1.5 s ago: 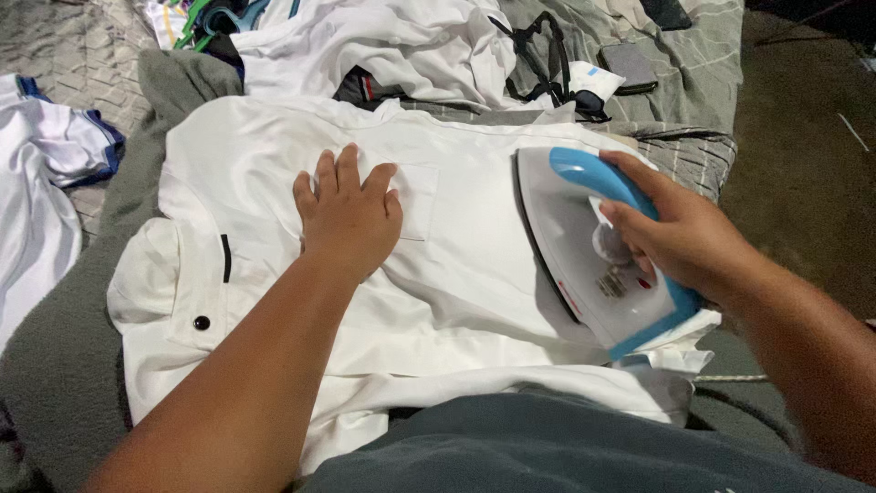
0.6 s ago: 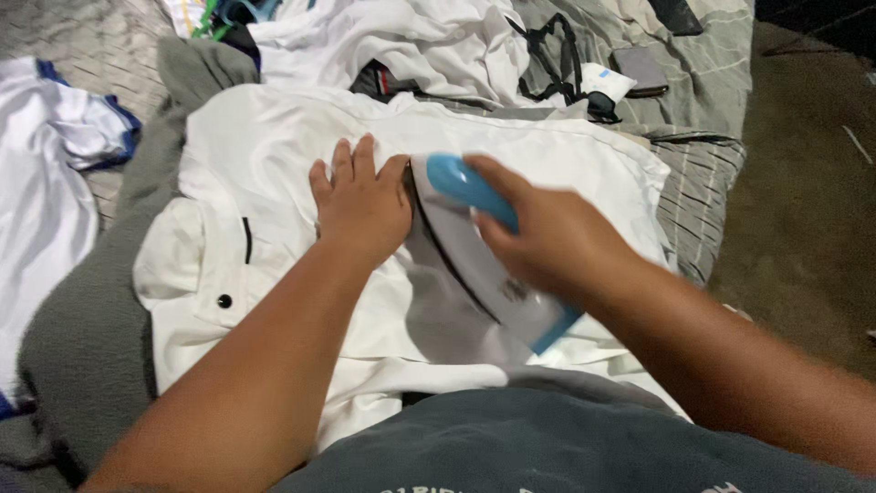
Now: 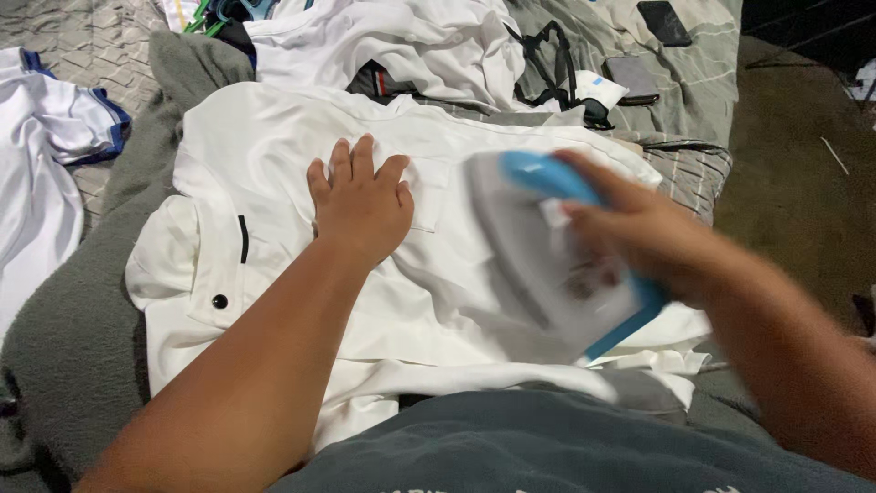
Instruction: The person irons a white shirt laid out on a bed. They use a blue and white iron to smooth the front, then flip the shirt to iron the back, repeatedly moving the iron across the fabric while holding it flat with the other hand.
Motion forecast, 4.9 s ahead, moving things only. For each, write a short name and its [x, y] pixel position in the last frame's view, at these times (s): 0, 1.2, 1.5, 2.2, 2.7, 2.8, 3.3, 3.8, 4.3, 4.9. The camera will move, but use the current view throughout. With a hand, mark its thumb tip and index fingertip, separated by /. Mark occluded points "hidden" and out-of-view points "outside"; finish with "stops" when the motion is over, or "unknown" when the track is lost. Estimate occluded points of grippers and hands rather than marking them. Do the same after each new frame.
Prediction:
blue and white iron: [561, 252] [586, 254] [565, 221] [568, 209] [569, 193] [570, 199] [563, 217] [704, 231] [697, 184] [727, 166]
left hand: [399, 189]/[400, 160] [399, 191]/[400, 161] [398, 189]/[398, 159] [400, 188]/[399, 156] [398, 189]/[398, 157] [400, 188]/[398, 159] [401, 188]/[398, 158] [402, 188]/[403, 157] [401, 195]/[402, 161] [323, 150]/[314, 110]
right hand: [563, 206]/[556, 151] [548, 232]/[558, 170] [549, 180]/[559, 128] [554, 160]/[559, 110] [553, 144]/[557, 97] [555, 150]/[559, 104] [524, 164]/[522, 116] [677, 186]/[693, 153] [681, 161]/[707, 132] [629, 239]/[650, 223]

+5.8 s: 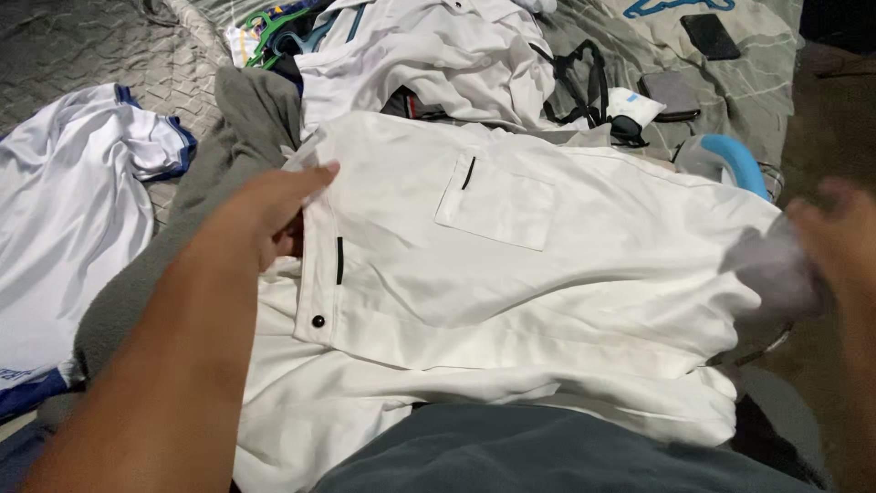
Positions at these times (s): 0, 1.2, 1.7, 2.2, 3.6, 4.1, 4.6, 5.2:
blue and white iron: [723, 167] [658, 142] [400, 275] [395, 290] [371, 274] [369, 265] [368, 249] [369, 256]
white shirt with chest pocket: [486, 281] [465, 278] [476, 275] stops
left hand: [341, 179]/[330, 193] [326, 209]/[336, 180] [320, 217]/[331, 163] [308, 216]/[332, 163] [314, 213]/[328, 158] stops
right hand: [785, 220]/[813, 200] [604, 170]/[604, 121] [397, 262]/[400, 189] [397, 286]/[385, 206] [373, 255]/[359, 185] [370, 238]/[361, 171] [363, 214]/[352, 149] [365, 230]/[358, 163]

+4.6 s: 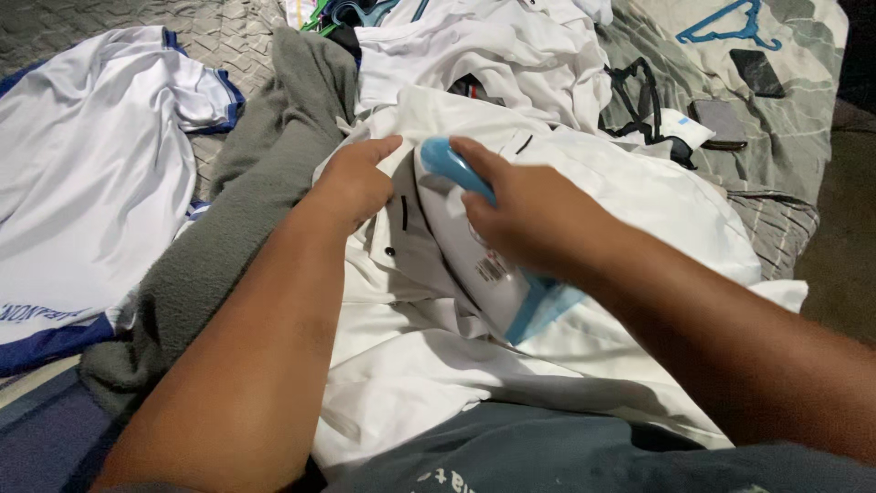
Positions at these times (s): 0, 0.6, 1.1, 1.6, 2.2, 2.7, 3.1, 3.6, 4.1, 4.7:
blue and white iron: [485, 236] [484, 243] [474, 245] [471, 281] [461, 280] [463, 250] [518, 281] [530, 293] [553, 284] [613, 165]
right hand: [463, 201]/[453, 135] [462, 218]/[456, 150] [455, 224]/[440, 157] [462, 284]/[442, 212] [454, 291]/[432, 214] [454, 243]/[446, 162] [511, 278]/[512, 198] [519, 289]/[514, 206] [548, 273]/[548, 193] [626, 162]/[627, 83]

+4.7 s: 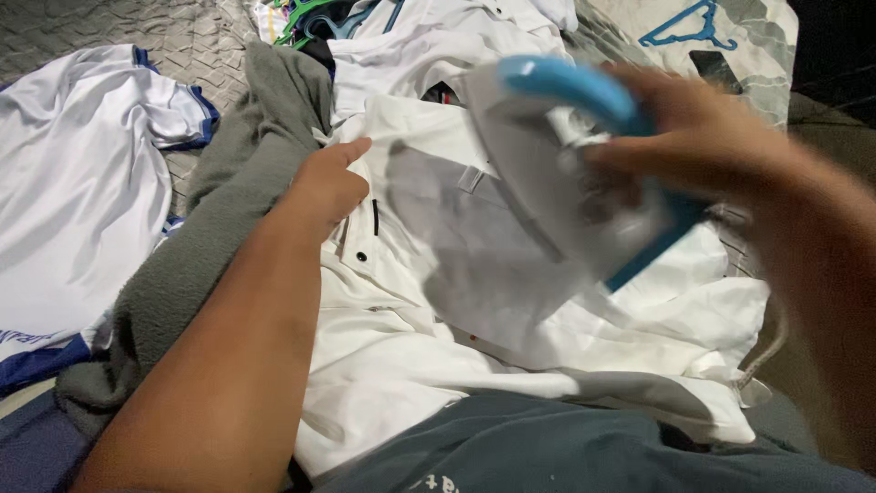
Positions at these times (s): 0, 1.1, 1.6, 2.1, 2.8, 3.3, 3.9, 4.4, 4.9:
blue and white iron: [586, 167] [517, 254] [537, 278] [517, 295] [493, 284] [470, 303] [502, 316] [558, 288] [487, 270]
left hand: [353, 197]/[365, 141] [359, 192]/[372, 139] [354, 192]/[366, 141] [352, 194]/[364, 143] [353, 194]/[366, 142] [356, 189]/[366, 136] [372, 189]/[360, 137] [352, 198]/[357, 138] [347, 203]/[356, 146]
right hand: [597, 164]/[596, 90] [517, 251]/[492, 183] [548, 275]/[530, 206] [525, 293]/[511, 243] [491, 285]/[483, 219] [469, 340]/[467, 263] [524, 346]/[502, 275] [565, 300]/[551, 237] [503, 275]/[486, 209]

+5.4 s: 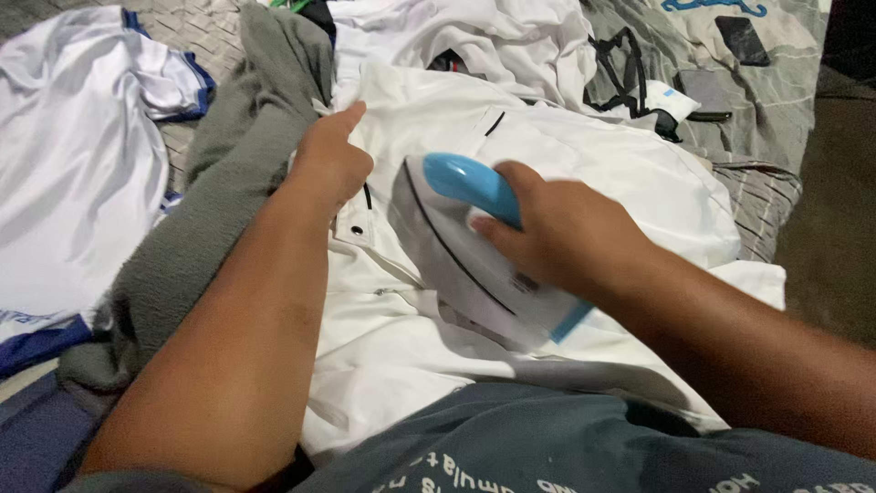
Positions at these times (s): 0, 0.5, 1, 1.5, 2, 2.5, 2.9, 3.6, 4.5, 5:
blue and white iron: [495, 246] [504, 260] [483, 242] [485, 207] [632, 218] [596, 233] [661, 236] [725, 263] [724, 285] [528, 271]
white shirt with chest pocket: [493, 244] [490, 244] [489, 248] [491, 249] [486, 254] [483, 255] [475, 261] [475, 258] [469, 264] [465, 262]
right hand: [481, 225]/[507, 171] [488, 245]/[516, 194] [472, 216]/[477, 148] [470, 171]/[477, 111] [635, 164]/[638, 128] [599, 202]/[621, 140] [683, 190]/[682, 154] [737, 214]/[763, 195] [736, 254]/[766, 220] [531, 270]/[523, 202]

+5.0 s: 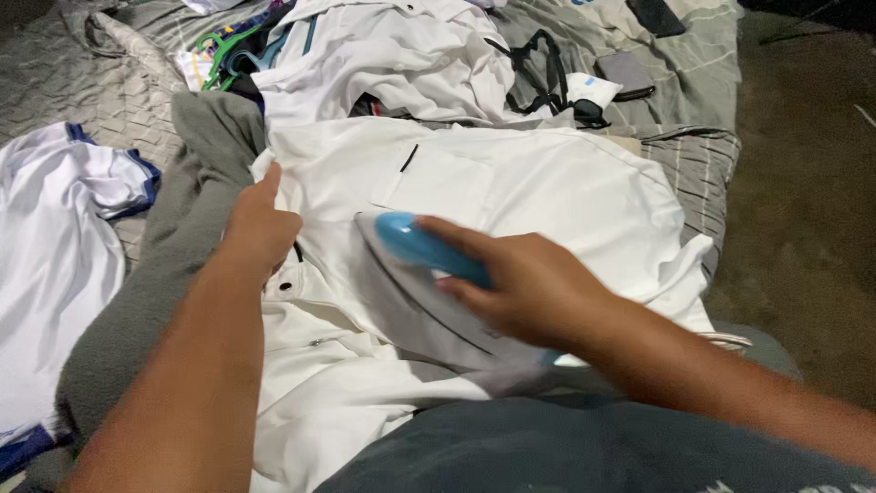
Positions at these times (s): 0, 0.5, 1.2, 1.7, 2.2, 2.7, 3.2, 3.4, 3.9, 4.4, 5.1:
blue and white iron: [458, 288] [683, 242] [686, 237] [736, 229] [536, 222] [634, 220] [436, 244] [435, 254] [471, 206] [709, 237] [676, 178]
white shirt with chest pocket: [431, 282] [426, 283] [443, 286] [443, 286] [443, 286] [443, 286] [444, 279] [447, 275] [442, 271] [442, 271] [462, 275]
left hand: [284, 227]/[270, 166] [291, 224]/[276, 161] [487, 215]/[460, 178] [481, 215]/[456, 178] [461, 208]/[444, 167] [383, 170]/[380, 139] [308, 177]/[314, 156] [306, 175]/[312, 153] [315, 170]/[315, 152] [320, 160]/[314, 145] [343, 174]/[317, 180]
right hand: [458, 287]/[443, 222] [680, 195]/[697, 168] [683, 206]/[688, 178] [739, 192]/[759, 159] [513, 197]/[515, 145] [624, 172]/[627, 145] [407, 211]/[405, 163] [404, 220]/[401, 168] [462, 169]/[459, 123] [705, 199]/[730, 171] [625, 208]/[597, 150]

